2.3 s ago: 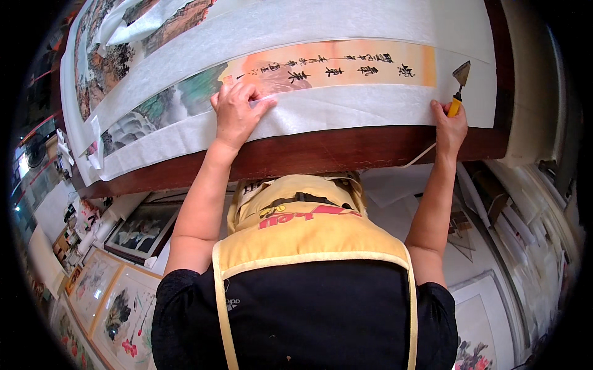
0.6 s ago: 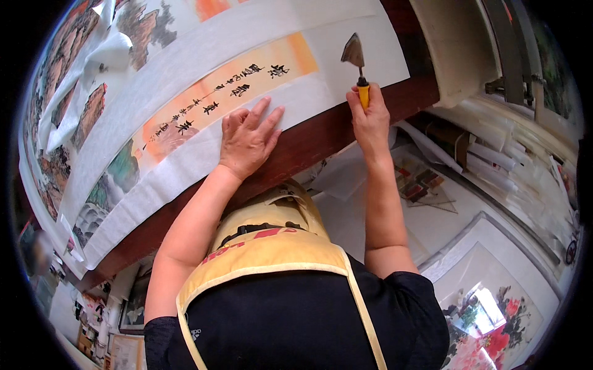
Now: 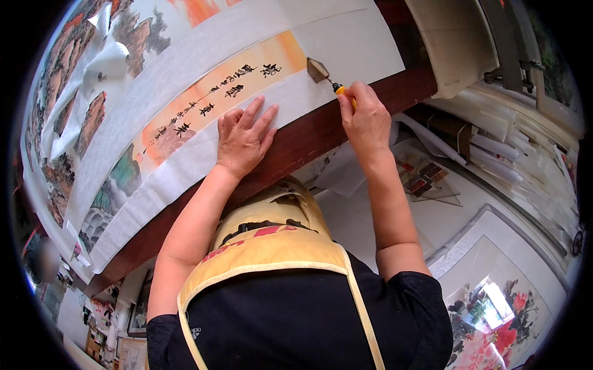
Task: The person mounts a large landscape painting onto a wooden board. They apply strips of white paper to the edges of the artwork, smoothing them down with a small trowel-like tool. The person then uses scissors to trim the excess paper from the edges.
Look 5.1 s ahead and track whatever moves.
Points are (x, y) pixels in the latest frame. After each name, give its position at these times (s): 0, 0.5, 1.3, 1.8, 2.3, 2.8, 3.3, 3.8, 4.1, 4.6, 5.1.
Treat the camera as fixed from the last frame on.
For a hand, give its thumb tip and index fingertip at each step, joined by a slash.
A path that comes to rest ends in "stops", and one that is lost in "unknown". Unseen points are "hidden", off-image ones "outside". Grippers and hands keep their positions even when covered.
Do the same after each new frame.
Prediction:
small trowel-like iron with yellow handle: (334, 85) (337, 115) (264, 122) (237, 138) (187, 173) (186, 174) (187, 175) (148, 204) (148, 205) (136, 221) (143, 220)
left hand: (270, 131)/(276, 108) (271, 131)/(276, 108) (216, 173)/(201, 157) (183, 190)/(168, 179) (171, 197)/(155, 187) (145, 212)/(131, 206) (144, 214)/(131, 206) (134, 224)/(122, 219) (131, 227)/(120, 223) (131, 232)/(120, 225) (121, 248)/(109, 242)
right hand: (342, 94)/(351, 96) (350, 122)/(359, 122) (279, 125)/(288, 121) (249, 140)/(255, 135) (198, 174)/(201, 168) (194, 176)/(197, 172) (194, 179)/(197, 174) (155, 205)/(155, 202) (153, 205)/(154, 202) (141, 222)/(142, 219) (147, 226)/(148, 225)

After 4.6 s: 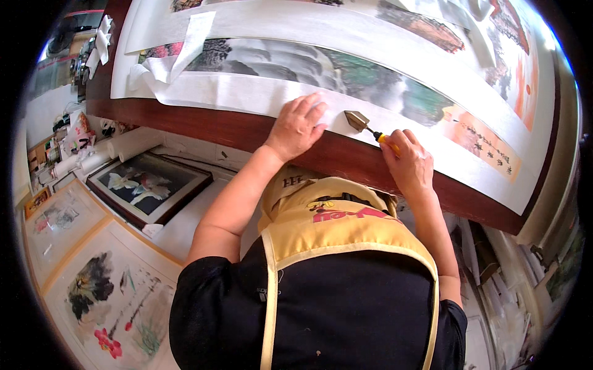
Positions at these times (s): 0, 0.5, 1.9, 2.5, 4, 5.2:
small trowel-like iron with yellow handle: (375, 134) (378, 141) (289, 112) (230, 91) (217, 99) (234, 96)
long white paper strip: (243, 93) (243, 93) (243, 93) (235, 92) (187, 89) (195, 86)
left hand: (323, 125)/(324, 105) (260, 116)/(260, 95) (213, 103)/(208, 84) (195, 74)/(185, 62) (117, 88)/(118, 82) (173, 102)/(174, 86)
right hand: (387, 144)/(395, 145) (384, 153)/(394, 155) (293, 121)/(301, 120) (235, 98)/(242, 96) (211, 116)/(217, 115) (235, 105)/(241, 107)

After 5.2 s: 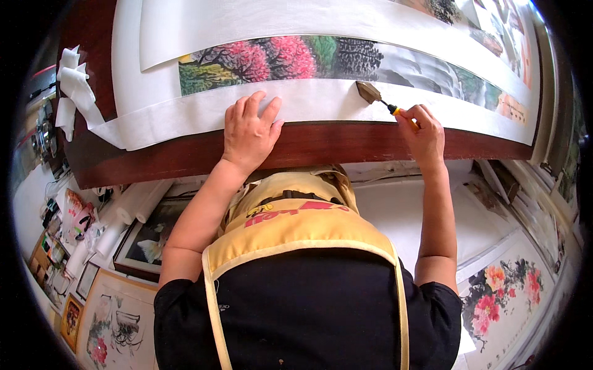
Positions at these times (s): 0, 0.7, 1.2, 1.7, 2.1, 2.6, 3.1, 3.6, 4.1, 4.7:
small trowel-like iron with yellow handle: (389, 107) (311, 109) (296, 108) (251, 110) (224, 103) (242, 137) (297, 94) (287, 111) (277, 119) (277, 119)
small folded piece of white paper: (66, 117) (66, 117) (66, 117) (66, 117) (66, 117) (66, 117) (66, 117) (66, 117) (75, 105) (58, 160)
slim metal knife: hidden hidden hidden hidden hidden hidden (58, 97) (58, 97) (63, 98) (41, 131)
left hand: (277, 122)/(280, 99) (260, 124)/(258, 102) (218, 125)/(211, 106) (203, 127)/(195, 110) (194, 128)/(186, 111) (194, 126)/(190, 110) (155, 132)/(146, 120) (68, 123)/(58, 120) (68, 104)/(62, 103) (51, 153)/(54, 138)
right hand: (398, 117)/(405, 119) (326, 115)/(333, 113) (310, 115)/(317, 112) (262, 115)/(271, 112) (235, 111)/(245, 109) (251, 141)/(263, 138) (301, 111)/(308, 104) (275, 131)/(297, 120) (205, 158)/(214, 145) (152, 184)/(146, 176)

